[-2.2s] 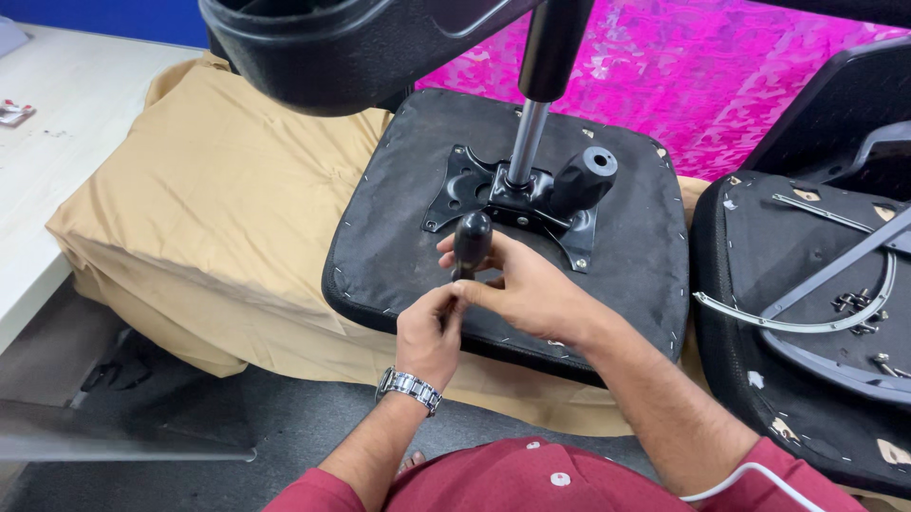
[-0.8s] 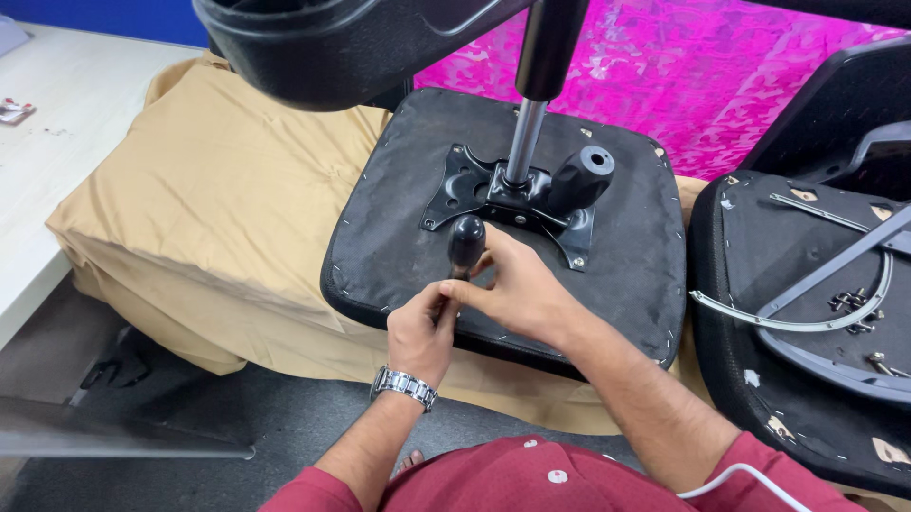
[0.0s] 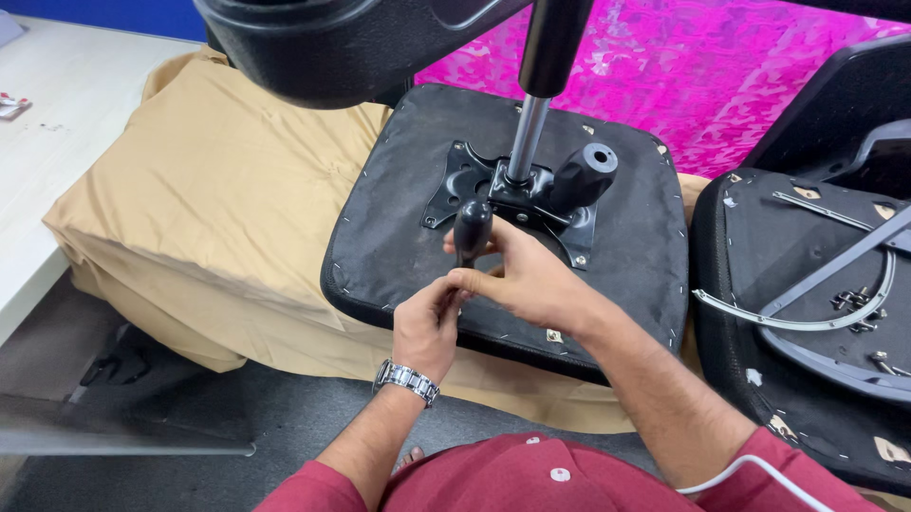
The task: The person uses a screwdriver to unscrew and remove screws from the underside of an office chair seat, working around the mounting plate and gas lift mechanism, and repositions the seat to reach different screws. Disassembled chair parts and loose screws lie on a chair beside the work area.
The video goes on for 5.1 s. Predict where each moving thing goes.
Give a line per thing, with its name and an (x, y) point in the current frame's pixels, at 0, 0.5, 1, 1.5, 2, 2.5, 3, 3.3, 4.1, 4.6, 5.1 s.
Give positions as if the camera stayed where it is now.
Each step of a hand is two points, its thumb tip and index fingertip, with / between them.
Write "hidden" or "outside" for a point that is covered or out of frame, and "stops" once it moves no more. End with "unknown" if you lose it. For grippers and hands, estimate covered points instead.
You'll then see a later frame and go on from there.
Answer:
left hand: (463, 291)/(466, 281) (460, 287)/(462, 272) (461, 293)/(464, 274) (451, 294)/(454, 282) (458, 297)/(457, 276) (462, 297)/(461, 281) (464, 303)/(455, 286) (458, 307)/(454, 291) (458, 306)/(456, 295) stops
right hand: (454, 280)/(453, 244) (465, 272)/(458, 247) (452, 281)/(460, 260) (446, 284)/(460, 261) (445, 286)/(464, 260) (446, 286)/(466, 261) (445, 282)/(462, 256) (454, 287)/(450, 257) (455, 278)/(462, 251) (452, 283)/(450, 257) (451, 279)/(449, 256)

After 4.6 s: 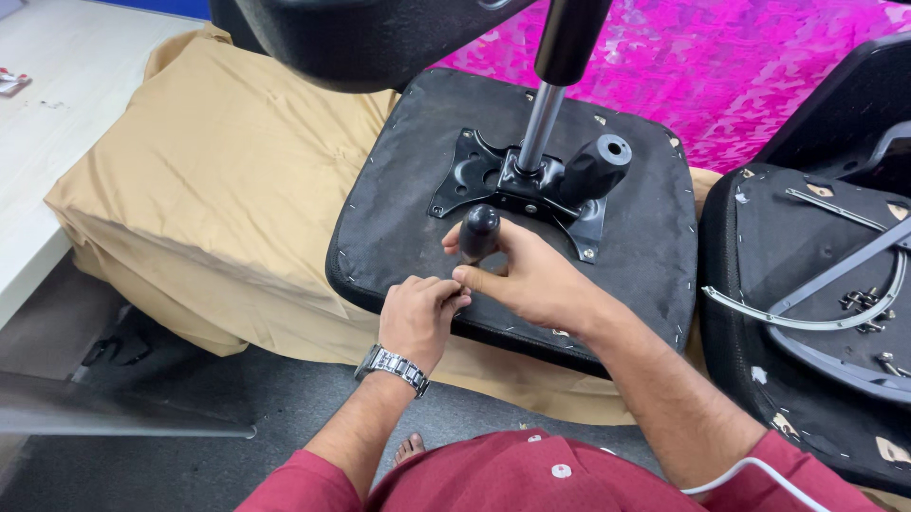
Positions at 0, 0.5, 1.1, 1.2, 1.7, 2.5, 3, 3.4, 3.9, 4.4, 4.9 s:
black-handled screwdriver: (477, 242) (476, 240) (477, 242) (477, 242) (462, 240) (453, 241) (460, 245) (472, 248) (480, 257) (471, 245) (471, 248)
right hand: (459, 278)/(457, 252) (457, 274)/(455, 250) (452, 274)/(473, 247) (457, 281)/(464, 248) (459, 274)/(454, 252) (451, 279)/(437, 241) (454, 283)/(445, 254) (450, 277)/(457, 250) (447, 288)/(464, 271) (459, 286)/(446, 256) (456, 284)/(461, 259)

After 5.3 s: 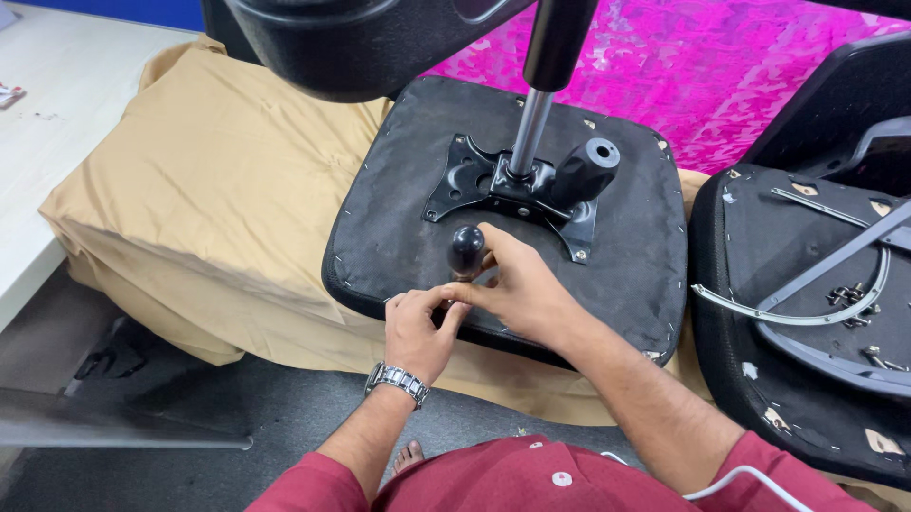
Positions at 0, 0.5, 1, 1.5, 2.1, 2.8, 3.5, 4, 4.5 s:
black-handled screwdriver: (465, 259) (466, 257) (461, 242) (465, 248) (475, 240) (415, 247) (449, 244) (461, 255) (455, 257)
right hand: (447, 292)/(461, 261) (450, 289)/(462, 260) (449, 282)/(440, 245) (447, 283)/(450, 263) (449, 281)/(453, 250) (445, 301)/(446, 259) (444, 279)/(430, 248) (438, 287)/(444, 268) (447, 289)/(460, 264)

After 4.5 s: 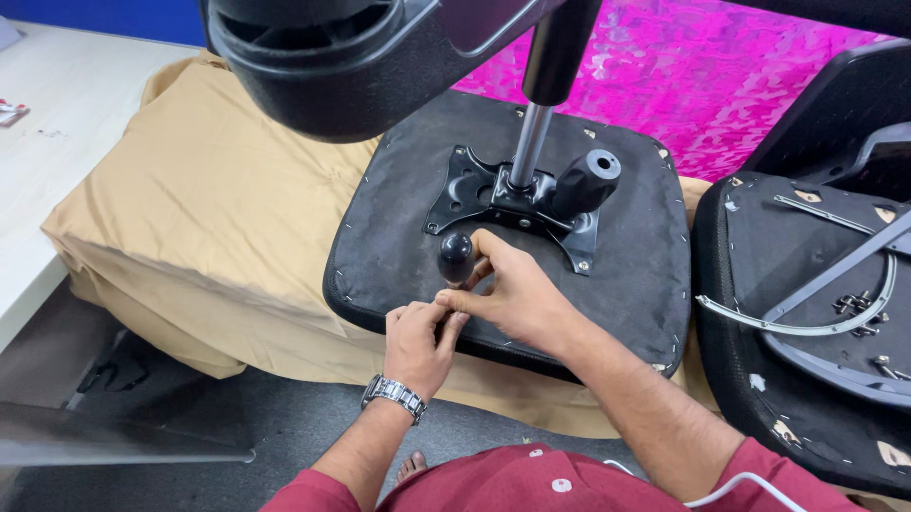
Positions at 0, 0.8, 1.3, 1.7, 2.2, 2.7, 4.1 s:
black-handled screwdriver: (455, 266) (476, 261) (455, 254) (436, 263) (449, 267) (479, 258) (461, 256)
right hand: (448, 298)/(460, 272) (444, 298)/(452, 281) (452, 293)/(439, 267) (449, 298)/(431, 272) (436, 299)/(447, 274) (438, 290)/(459, 282) (443, 296)/(450, 270)

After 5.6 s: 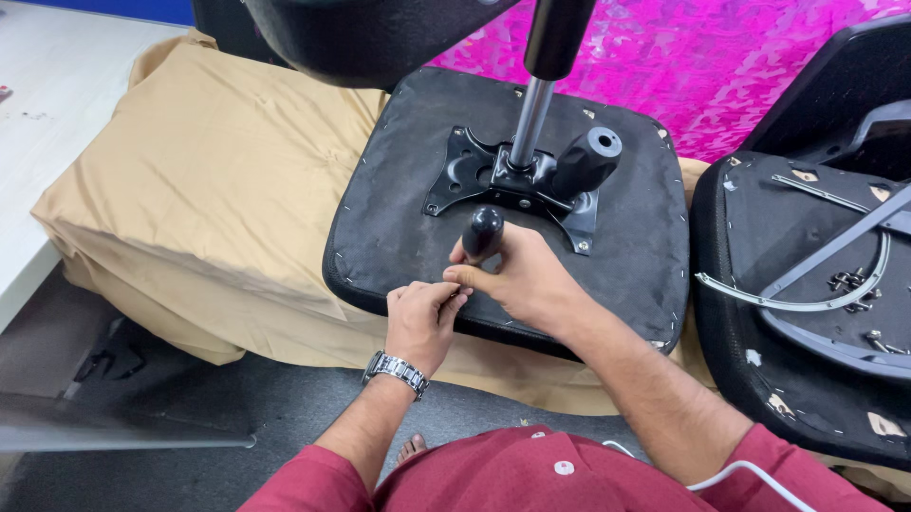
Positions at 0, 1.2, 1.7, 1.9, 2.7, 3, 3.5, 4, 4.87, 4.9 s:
black-handled screwdriver: (480, 242) (707, 330) (739, 367) (787, 378) (854, 407) outside outside (896, 334) (823, 340) (807, 341)
small metal screw: hidden hidden hidden hidden hidden hidden (901, 350) (855, 351) (766, 353) (751, 354)
left hand: (465, 297)/(461, 294) (456, 304)/(451, 300) (480, 304)/(478, 299) (561, 318)/(559, 311) (666, 332)/(674, 336) (814, 359)/(824, 355) outside outside/(910, 352) (786, 357)/(772, 346) (767, 358)/(754, 348)
right hand: (452, 276)/(460, 263) (673, 336)/(676, 321) (709, 377)/(706, 366) (756, 389)/(751, 376) (825, 414)/(814, 404) (909, 397)/(896, 395) outside (893, 351)/(884, 338) (805, 363)/(782, 355) (791, 365)/(770, 357)

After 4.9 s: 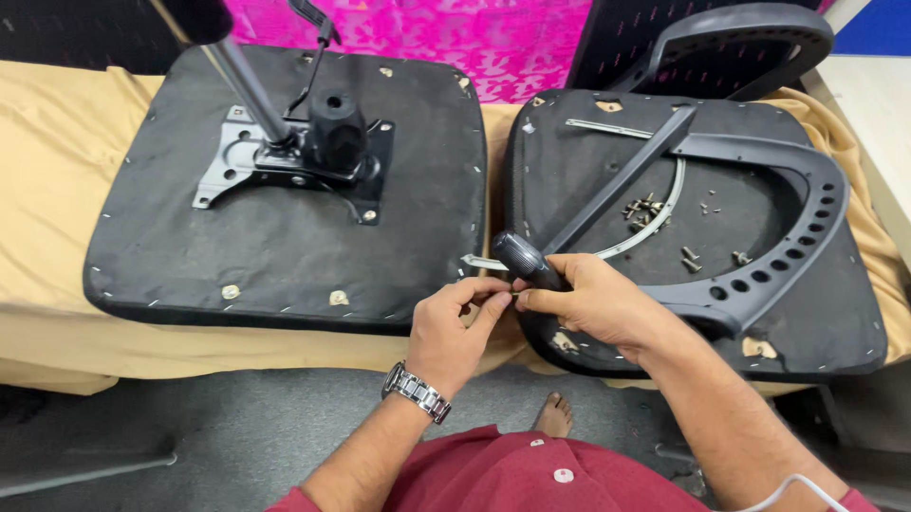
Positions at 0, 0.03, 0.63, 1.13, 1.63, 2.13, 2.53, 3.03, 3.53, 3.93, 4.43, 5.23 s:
black-handled screwdriver: (541, 274) (527, 278) (369, 323) (333, 364) (370, 362) (397, 309) (398, 265) (368, 243) (242, 234) (233, 205) (218, 201) (175, 140)
office chair seat with gas lift and base: (296, 189) (296, 189) (296, 189) (296, 189) (253, 215) (255, 206) (220, 187) (216, 185) (187, 181) stops
small metal screw: (514, 294) (501, 298) (356, 333) (331, 381) hidden hidden hidden hidden (244, 252) (228, 221) (220, 218) (234, 221)
left hand: (502, 298)/(500, 288) (488, 301)/(486, 292) (254, 327)/(265, 318) (110, 312)/(81, 311) (114, 293)/(123, 322) (126, 292)/(132, 307) (106, 303)/(124, 325) (189, 321)/(214, 335) (156, 282)/(161, 303) (193, 224)/(199, 212) (209, 219)/(205, 219) (208, 227)/(212, 220)
right hand: (518, 301)/(512, 296) (506, 305)/(501, 299) (342, 330)/(352, 339) (306, 362)/(318, 376) (364, 338)/(363, 345) (387, 288)/(386, 294) (382, 248)/(384, 251) (349, 224)/(356, 230) (212, 236)/(225, 236) (208, 213)/(217, 212) (193, 214)/(219, 223) (143, 136)/(169, 134)

